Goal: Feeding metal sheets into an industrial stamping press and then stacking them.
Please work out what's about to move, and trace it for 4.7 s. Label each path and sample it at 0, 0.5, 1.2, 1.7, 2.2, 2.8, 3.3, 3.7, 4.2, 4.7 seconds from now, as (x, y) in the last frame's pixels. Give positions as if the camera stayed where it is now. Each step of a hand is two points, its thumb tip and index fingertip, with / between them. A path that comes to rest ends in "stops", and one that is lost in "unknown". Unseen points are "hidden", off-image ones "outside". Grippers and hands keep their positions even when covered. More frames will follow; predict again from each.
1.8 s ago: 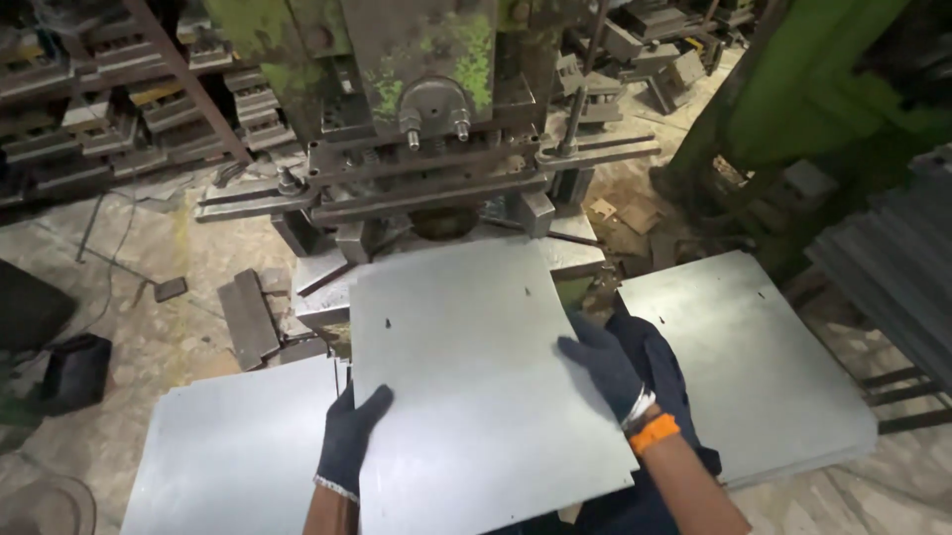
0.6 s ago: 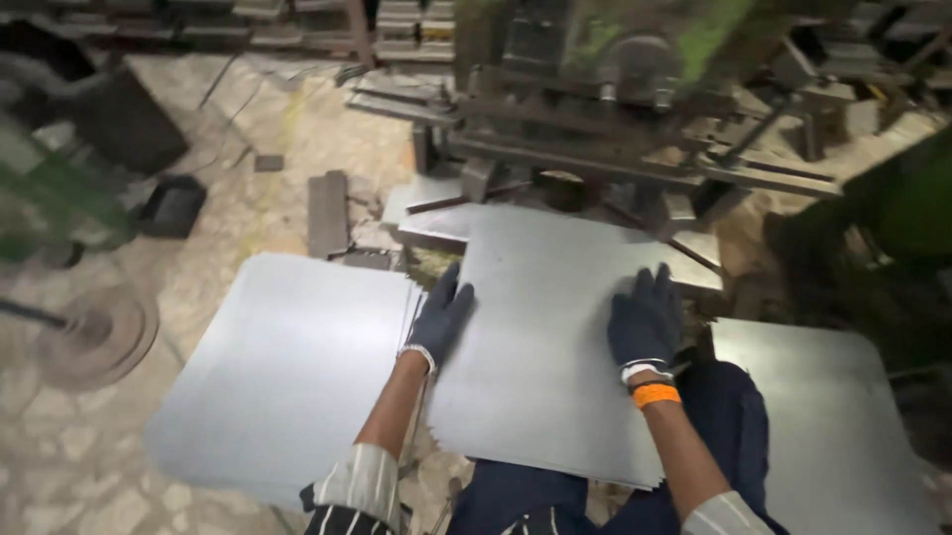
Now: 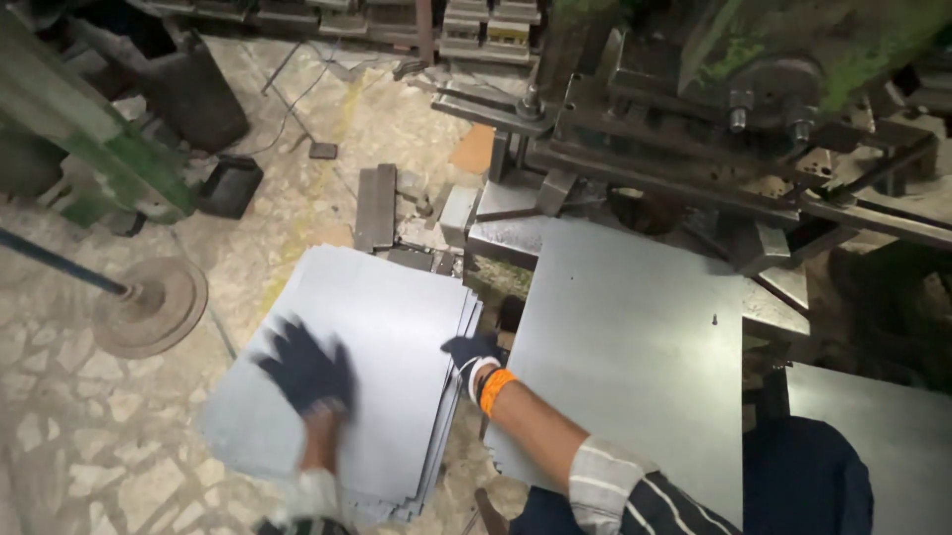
grey metal sheet: (345, 369) (375, 383) (645, 335) (681, 259) (689, 243) (684, 246) (681, 242) (681, 247) (648, 361) (640, 372)
left hand: (334, 333)/(291, 311) (382, 367)/(351, 347) (552, 335)/(540, 320) (628, 226)/(580, 218) (625, 201)/(594, 196) (630, 194)/(593, 192) (623, 192)/(592, 189) (635, 192)/(593, 189) (584, 315)/(556, 293) (509, 281)/(500, 266)
right hand: (447, 344)/(461, 342) (433, 376)/(442, 381) (780, 352)/(773, 323) (798, 257)/(802, 241) (810, 222)/(811, 216) (808, 221)/(808, 218) (797, 220)/(796, 219) (797, 220)/(795, 220) (780, 349)/(803, 322) (781, 350)/(803, 335)

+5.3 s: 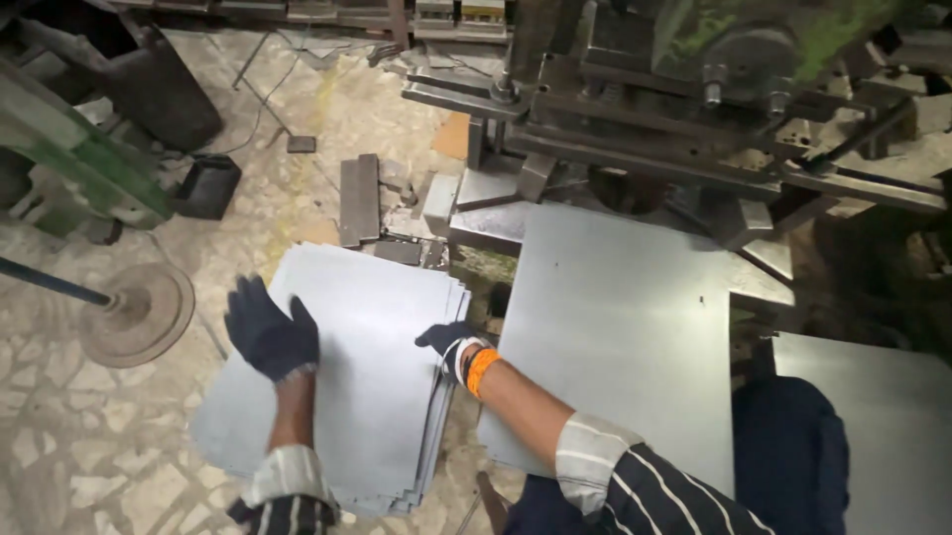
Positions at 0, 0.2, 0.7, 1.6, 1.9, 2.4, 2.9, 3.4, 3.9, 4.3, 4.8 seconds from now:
grey metal sheet: (335, 372) (339, 378) (365, 355) (578, 365) (599, 323) (637, 262) (631, 219) (622, 226) (616, 226) (615, 229) (616, 239)
left hand: (303, 300)/(263, 274) (369, 362)/(336, 341) (326, 338)/(303, 324) (473, 320)/(469, 306) (526, 303)/(506, 279) (569, 242)/(545, 219) (565, 191)/(541, 182) (567, 186)/(538, 180) (566, 186)/(537, 179) (568, 184)/(538, 176) (557, 211)/(535, 186)
right hand: (423, 332)/(440, 330) (430, 348)/(453, 350) (403, 314)/(424, 317) (707, 373)/(712, 346) (739, 323)/(749, 302) (765, 259)/(771, 242) (753, 200)/(768, 190) (746, 199)/(757, 188) (742, 198)/(747, 188) (738, 197)/(739, 190) (742, 223)/(752, 206)

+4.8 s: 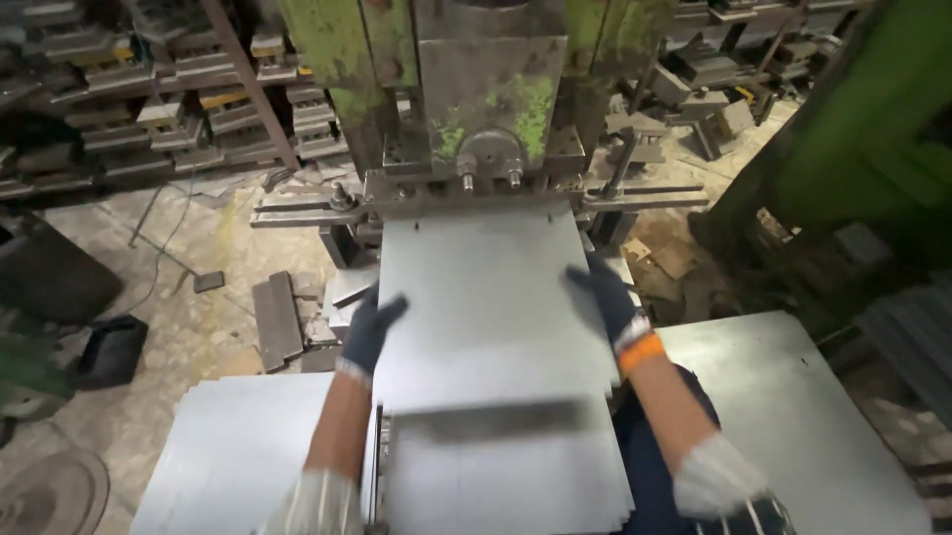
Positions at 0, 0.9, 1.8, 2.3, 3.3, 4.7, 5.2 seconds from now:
grey metal sheet: (488, 305) (502, 395) (495, 413) stops
grey metal sheet: (245, 461) (245, 461) (225, 488) (245, 499) (489, 418) (490, 277) (487, 278)
left hand: (409, 299)/(393, 280) (424, 351)/(396, 333) (255, 463)/(208, 471) (254, 461)/(211, 472) (392, 444)/(392, 442) (421, 244)/(399, 248) (418, 240)/(399, 250)
right hand: (564, 272)/(575, 254) (562, 341)/(581, 333) (344, 457)/(363, 422) (349, 460)/(344, 455) (570, 375)/(571, 357) (559, 232)/(566, 226) (562, 233)/(566, 227)

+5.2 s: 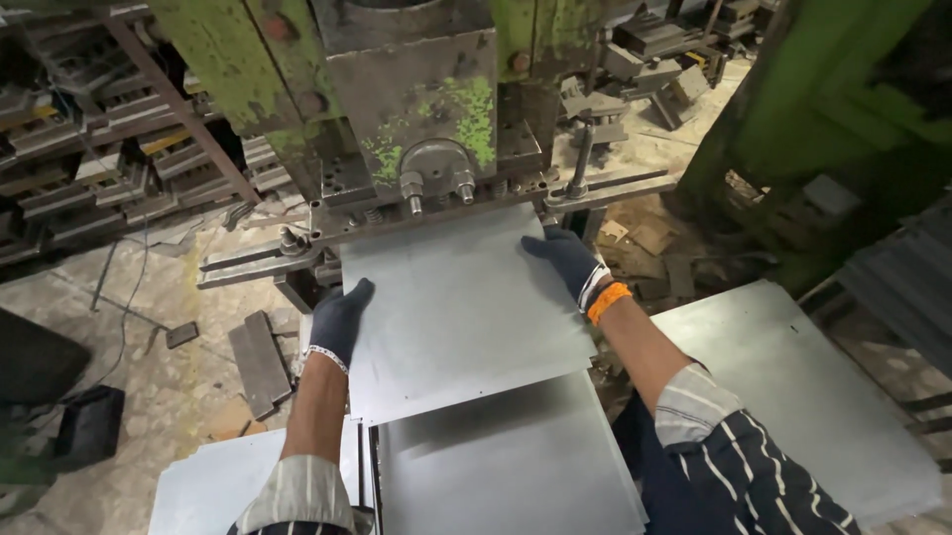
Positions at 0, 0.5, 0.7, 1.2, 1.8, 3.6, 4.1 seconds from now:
grey metal sheet: (458, 306) (458, 302) (453, 303) (454, 307) (474, 400) (471, 411) (471, 411)
grey metal sheet: (238, 487) (238, 487) (238, 487) (238, 487) (238, 487) outside (263, 509)
left hand: (379, 280)/(363, 291) (375, 275)/(363, 287) (376, 275)/(364, 287) (377, 275)/(363, 288) (391, 399)/(372, 385) (289, 500)/(241, 502) (209, 505)/(170, 505)
right hand: (528, 246)/(533, 238) (521, 242)/(528, 239) (520, 243)/(526, 240) (517, 239)/(523, 237) (537, 359)/(557, 324) (378, 500)/(367, 488) (313, 434)/(338, 422)

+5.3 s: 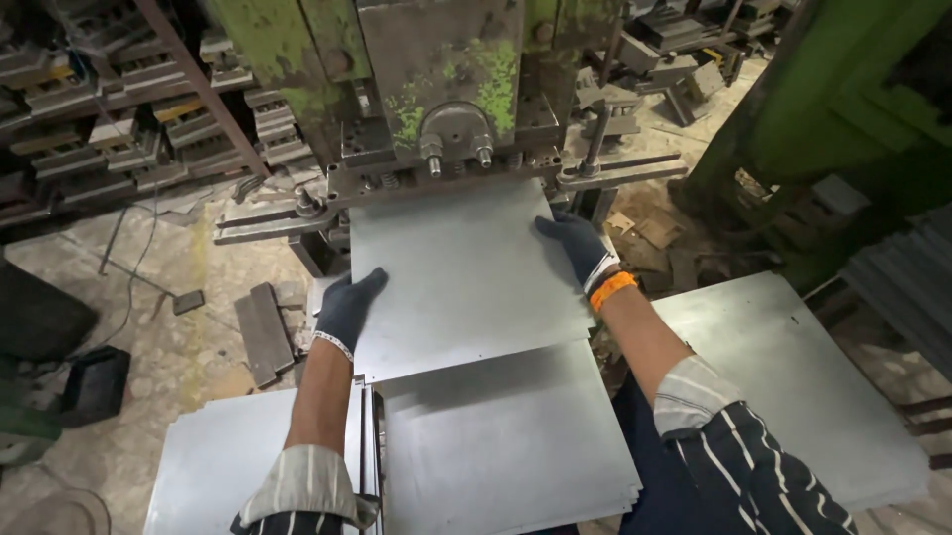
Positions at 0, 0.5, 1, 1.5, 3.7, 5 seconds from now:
grey metal sheet: (461, 276) (463, 270) (461, 272) (456, 282) (480, 399) (480, 399)
grey metal sheet: (241, 464) (241, 464) (241, 464) (241, 464) (271, 489) (448, 341)
left hand: (392, 269)/(376, 271) (389, 264)/(373, 268) (385, 263)/(369, 267) (385, 266)/(362, 271) (275, 476)/(232, 479) (377, 373)/(358, 350)
right hand: (534, 223)/(540, 213) (535, 220)/(542, 210) (532, 225)/(538, 218) (529, 226)/(537, 219) (372, 463)/(364, 464) (530, 318)/(551, 295)

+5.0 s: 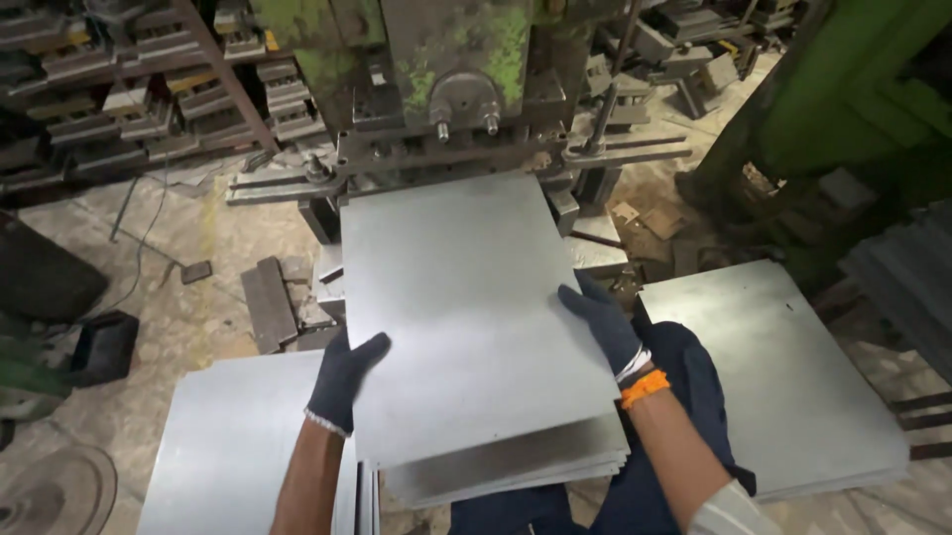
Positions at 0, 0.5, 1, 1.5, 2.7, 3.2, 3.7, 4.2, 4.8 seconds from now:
grey metal sheet: (464, 312) (480, 260) (467, 230) (464, 232) (460, 243) (487, 374) (472, 350) stops
grey metal sheet: (245, 449) (245, 449) (245, 449) (245, 449) (245, 449) (245, 449) (245, 449) (230, 467) (229, 456)
left hand: (391, 343)/(370, 321) (396, 270)/(385, 260) (401, 216)/(384, 220) (398, 216)/(380, 218) (398, 217)/(378, 215) (405, 332)/(385, 321) (293, 314)/(276, 308) (143, 420)/(89, 414) (279, 434)/(235, 434)
right hand: (549, 292)/(569, 270) (551, 238)/(567, 223) (531, 190)/(546, 175) (535, 185)/(543, 175) (530, 184)/(537, 170) (544, 286)/(566, 261) (456, 300)/(452, 286) (306, 410)/(332, 393) (334, 440)/(314, 444)

